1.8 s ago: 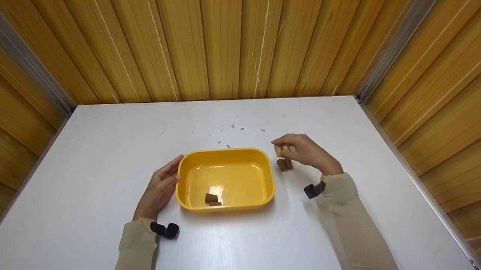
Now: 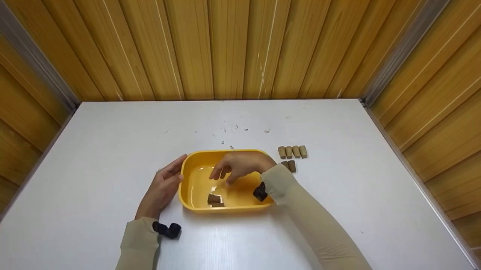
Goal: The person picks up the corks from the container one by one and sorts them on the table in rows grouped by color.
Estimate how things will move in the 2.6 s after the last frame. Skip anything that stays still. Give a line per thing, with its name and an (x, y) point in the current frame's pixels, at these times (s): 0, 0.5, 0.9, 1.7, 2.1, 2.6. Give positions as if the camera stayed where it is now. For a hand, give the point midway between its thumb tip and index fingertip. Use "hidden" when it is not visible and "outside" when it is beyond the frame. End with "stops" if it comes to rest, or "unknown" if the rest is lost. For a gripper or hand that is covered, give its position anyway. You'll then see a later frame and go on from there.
dark brown cork: (214, 199) (214, 199) (214, 198) (213, 191) (216, 182) (224, 169)
right hand: (223, 185) (218, 194) (216, 199) (216, 196) (221, 187) (229, 174)

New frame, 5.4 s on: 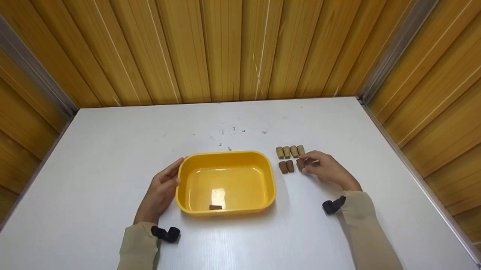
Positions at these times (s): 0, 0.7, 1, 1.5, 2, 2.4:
right hand: (305, 166) (304, 166) (304, 167) (304, 166) (304, 161) (296, 156)

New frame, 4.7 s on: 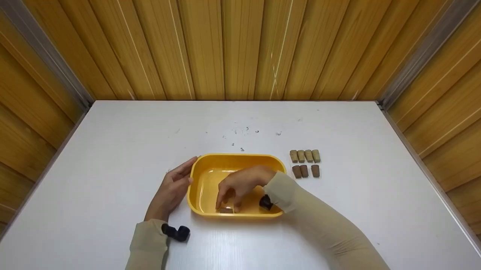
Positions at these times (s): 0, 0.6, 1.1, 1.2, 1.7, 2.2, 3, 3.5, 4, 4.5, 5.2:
dark brown cork: (226, 211) (226, 205) (232, 193) (234, 190) (244, 175) (261, 162) (296, 156) (314, 159) (322, 165) stops
right hand: (230, 214) (229, 209) (236, 196) (238, 193) (249, 179) (265, 167) (300, 159) (318, 162) (328, 167) (329, 172) (327, 173)

